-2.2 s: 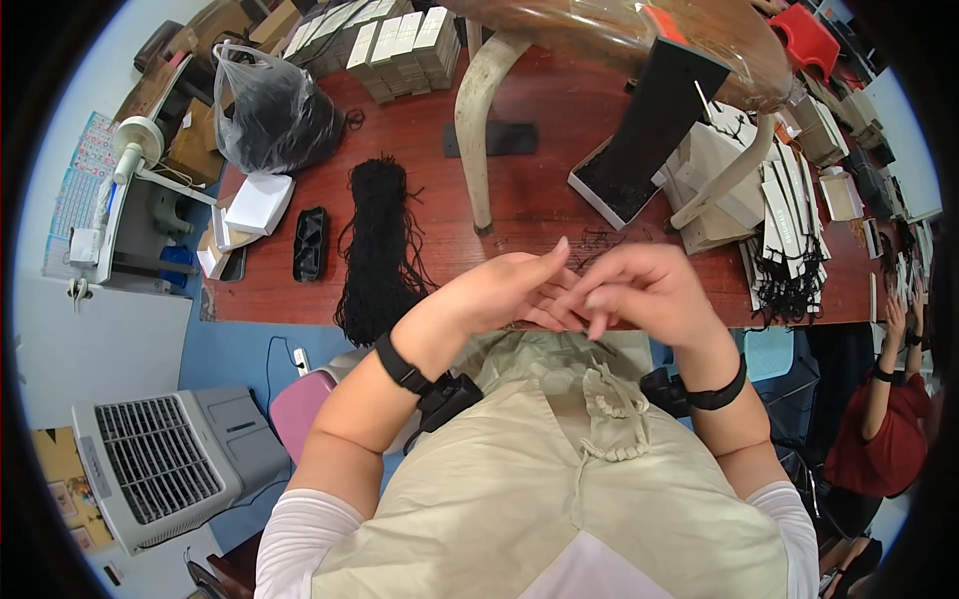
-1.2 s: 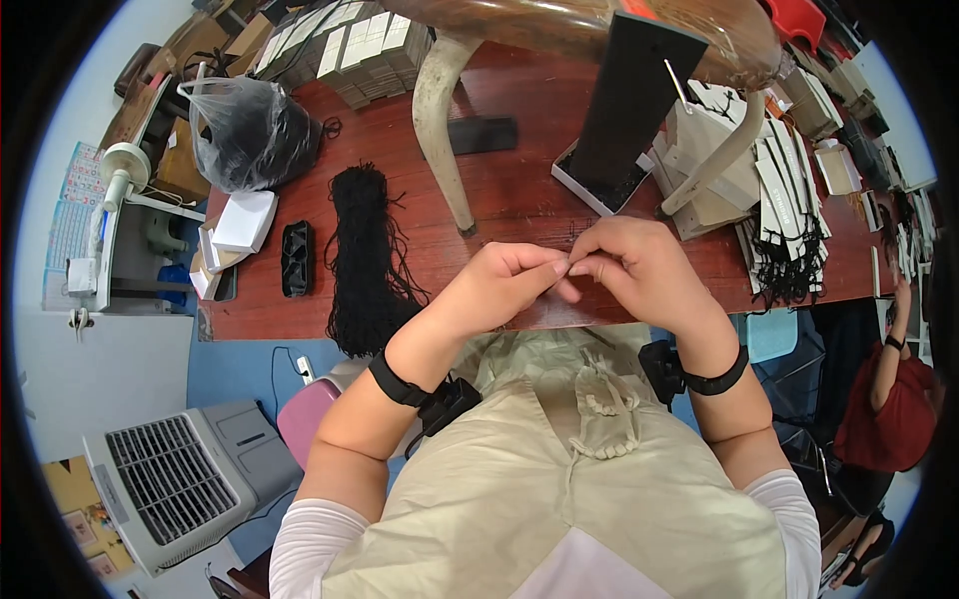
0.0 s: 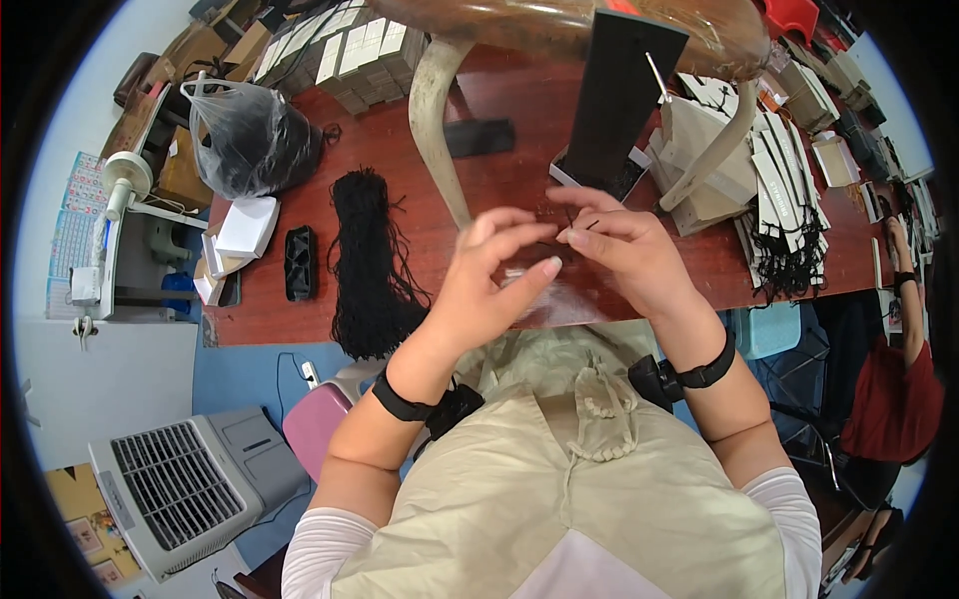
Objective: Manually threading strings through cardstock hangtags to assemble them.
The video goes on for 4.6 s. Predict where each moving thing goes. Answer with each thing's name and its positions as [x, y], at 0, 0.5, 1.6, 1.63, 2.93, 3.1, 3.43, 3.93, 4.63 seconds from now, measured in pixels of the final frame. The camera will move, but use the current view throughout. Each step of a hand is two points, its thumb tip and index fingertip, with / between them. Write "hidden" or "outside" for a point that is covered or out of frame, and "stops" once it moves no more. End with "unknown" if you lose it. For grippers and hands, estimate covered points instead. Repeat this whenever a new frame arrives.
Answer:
black string: [569, 232] [552, 233] [544, 243] [546, 244] [540, 284] [552, 257] [572, 241] [583, 225] [579, 241]
left hand: [547, 266]/[549, 236] [545, 240]/[553, 240] [533, 256]/[536, 255] [533, 256]/[536, 255] [539, 265]/[536, 263] [541, 241]/[538, 233] [544, 259]/[541, 257] [541, 257]/[542, 247] [542, 268]/[545, 261]
right hand: [576, 238]/[563, 237] [561, 237]/[554, 226] [572, 239]/[579, 229] [570, 241]/[576, 231] [545, 282]/[547, 275] [547, 277]/[552, 272] [555, 262]/[563, 259] [564, 247]/[574, 247] [562, 254]/[571, 251]

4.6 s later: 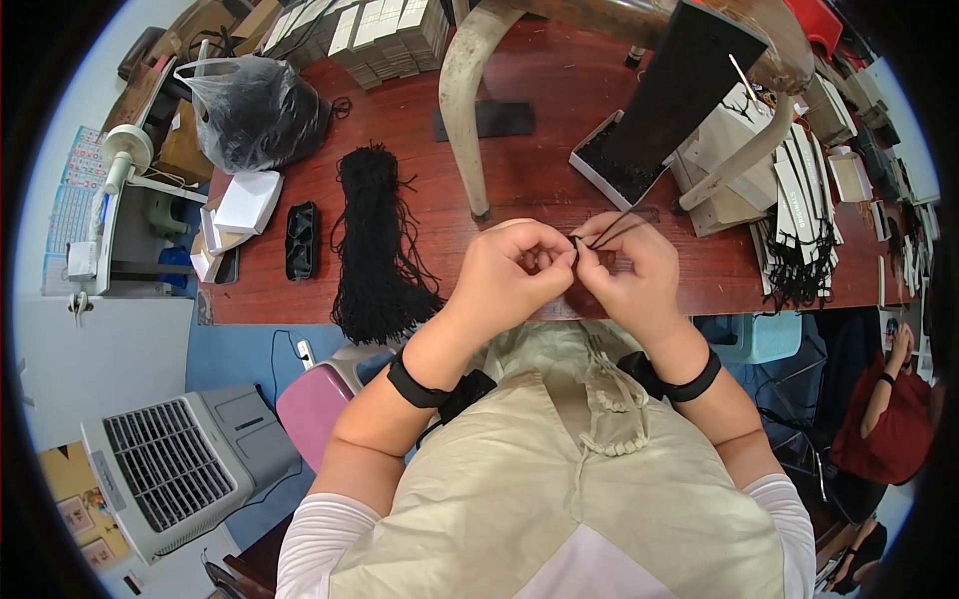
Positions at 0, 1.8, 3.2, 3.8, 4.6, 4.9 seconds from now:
black string: [602, 235] [589, 253] [581, 242] [551, 213] [644, 124] [602, 129]
gray cardstock hangtag: hidden hidden [734, 147] [785, 186] [682, 130] [670, 128]
left hand: [561, 260]/[565, 253] [557, 256]/[562, 256] [558, 257]/[562, 278] [535, 228]/[548, 238] [613, 158]/[614, 154] [592, 152]/[589, 137]
right hand: [584, 247]/[594, 245] [591, 258]/[586, 250] [738, 212]/[750, 170] [799, 212]/[794, 189] [680, 186]/[708, 157] [640, 147]/[691, 133]

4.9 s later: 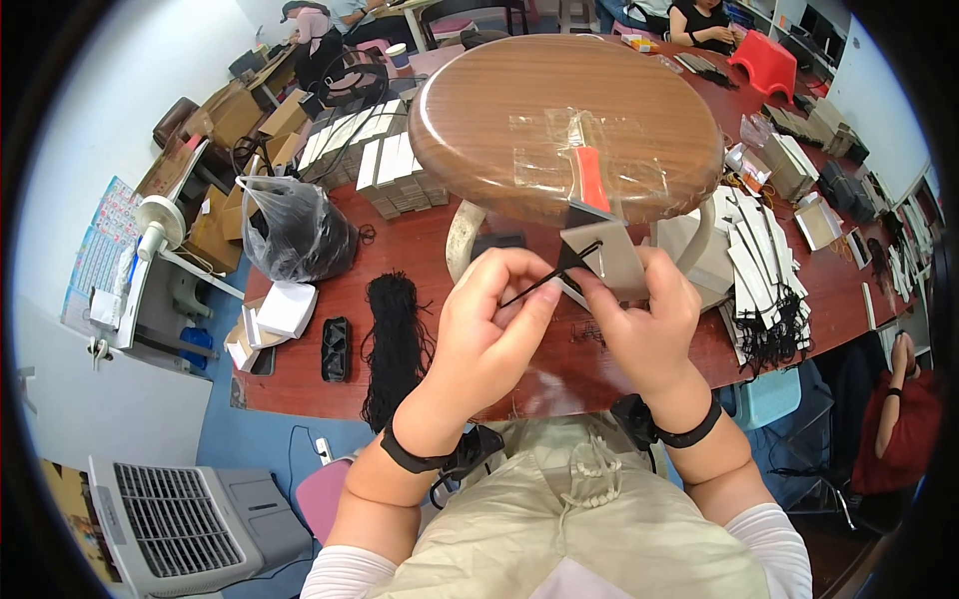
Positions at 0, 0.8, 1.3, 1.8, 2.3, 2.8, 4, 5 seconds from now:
black string: [554, 274] [552, 296] [564, 321] [583, 311] [605, 322] [598, 340] [565, 358] hidden
gray cardstock hangtag: [607, 261] [629, 292] [608, 308] [574, 326] [610, 350] [585, 363] [543, 368] [588, 383]
left hand: [548, 292]/[546, 281] [555, 298]/[549, 283] [553, 339]/[558, 342] [563, 352]/[568, 354] [537, 349]/[548, 344] [523, 370]/[523, 358] [551, 391]/[553, 343] [566, 395]/[578, 360]
right hand: [584, 280]/[618, 263] [626, 343]/[612, 292] [631, 337]/[616, 292] [599, 304]/[590, 294] [698, 293]/[667, 291] [632, 365]/[607, 332] [588, 351]/[582, 338] [614, 381]/[621, 379]

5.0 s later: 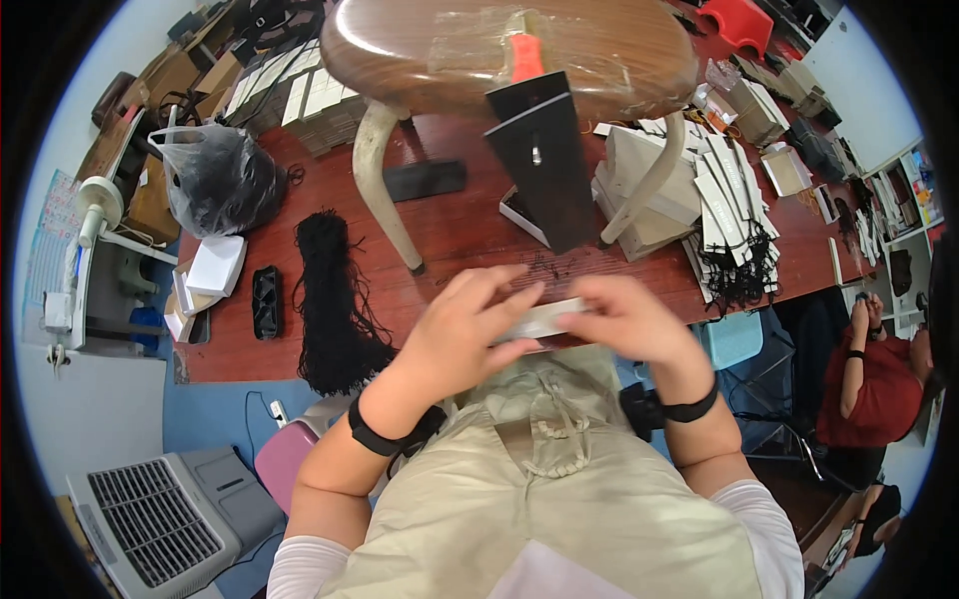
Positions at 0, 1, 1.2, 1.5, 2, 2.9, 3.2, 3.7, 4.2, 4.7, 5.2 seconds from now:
black string: hidden [404, 362] [462, 312] [489, 303] [484, 295] [517, 307] [506, 280] [477, 257] [468, 272] [482, 280] [488, 273]
left hand: [521, 334]/[533, 292] [405, 350]/[400, 343] [440, 316]/[437, 311] [488, 293]/[473, 273] [399, 343]/[416, 339] [509, 329]/[508, 326] [495, 265]/[511, 236] [469, 265]/[468, 266] [458, 277]/[461, 277] [475, 279]/[477, 278] [476, 274]/[481, 273]
right hand: [576, 316]/[583, 314] [612, 276]/[608, 270] [517, 321]/[508, 300] [495, 308]/[483, 289] [633, 229]/[617, 226] [531, 284]/[514, 282] [514, 266]/[503, 257] [526, 270]/[528, 264] [528, 273]/[529, 268] [509, 269]/[513, 253] [508, 265]/[514, 257]

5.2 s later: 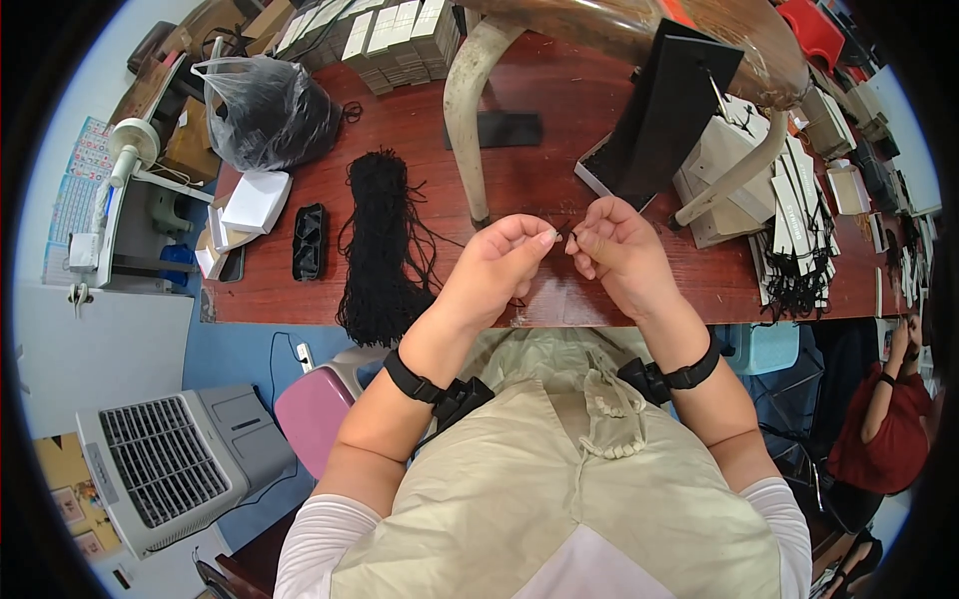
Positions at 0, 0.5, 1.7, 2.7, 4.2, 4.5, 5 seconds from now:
black string: [559, 237] [560, 237] [557, 226] [561, 235] [568, 268] [574, 260] [592, 232]
left hand: [547, 235]/[551, 235] [547, 236]/[552, 238] [543, 232]/[546, 230] [550, 238]/[553, 236] [559, 267]/[557, 272] [572, 259]/[570, 252] [566, 254]/[561, 244]
right hand: [581, 231]/[588, 223] [580, 230]/[587, 225] [580, 235]/[591, 220] [575, 250]/[587, 236] [596, 252]/[596, 249] [574, 269]/[573, 258] [579, 255]/[589, 250]

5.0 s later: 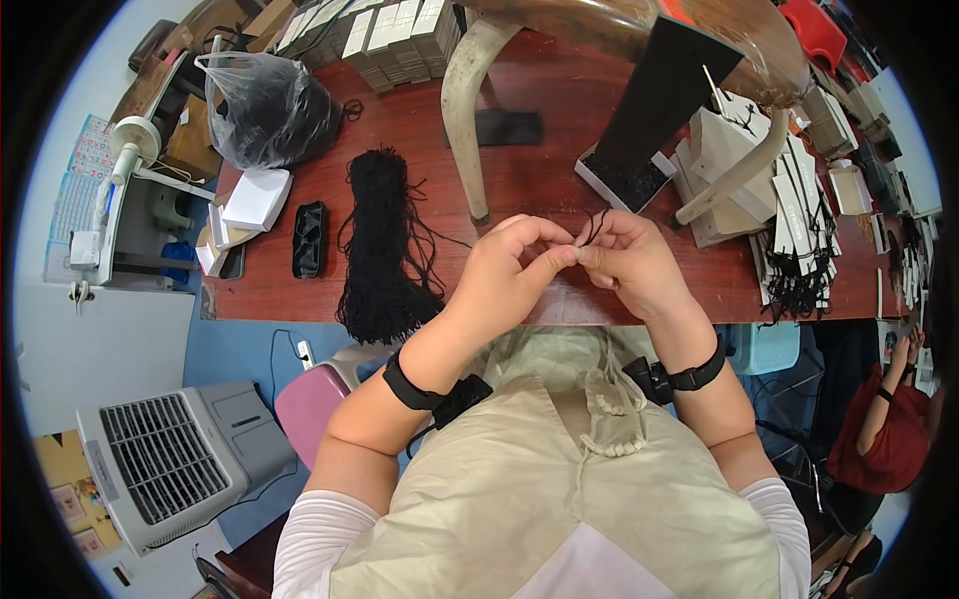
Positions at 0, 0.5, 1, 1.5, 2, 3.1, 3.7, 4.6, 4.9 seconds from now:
black string: [592, 231] [590, 225] [599, 224] [606, 233] [613, 231] [588, 239] [591, 262] [576, 253] [577, 268]
left hand: [565, 252]/[561, 242] [558, 245]/[557, 237] [556, 252]/[561, 235] [563, 258]/[562, 253] [559, 243]/[570, 236] [553, 262]/[559, 253] [562, 270]/[563, 267] [550, 261]/[544, 269] [578, 265]/[589, 259]
right hand: [579, 253]/[589, 248] [586, 240]/[588, 240] [589, 237]/[603, 233] [583, 243]/[591, 240] [592, 247]/[601, 232] [618, 232]/[615, 234] [595, 267]/[592, 264] [612, 257]/[611, 252] [582, 294]/[586, 282]

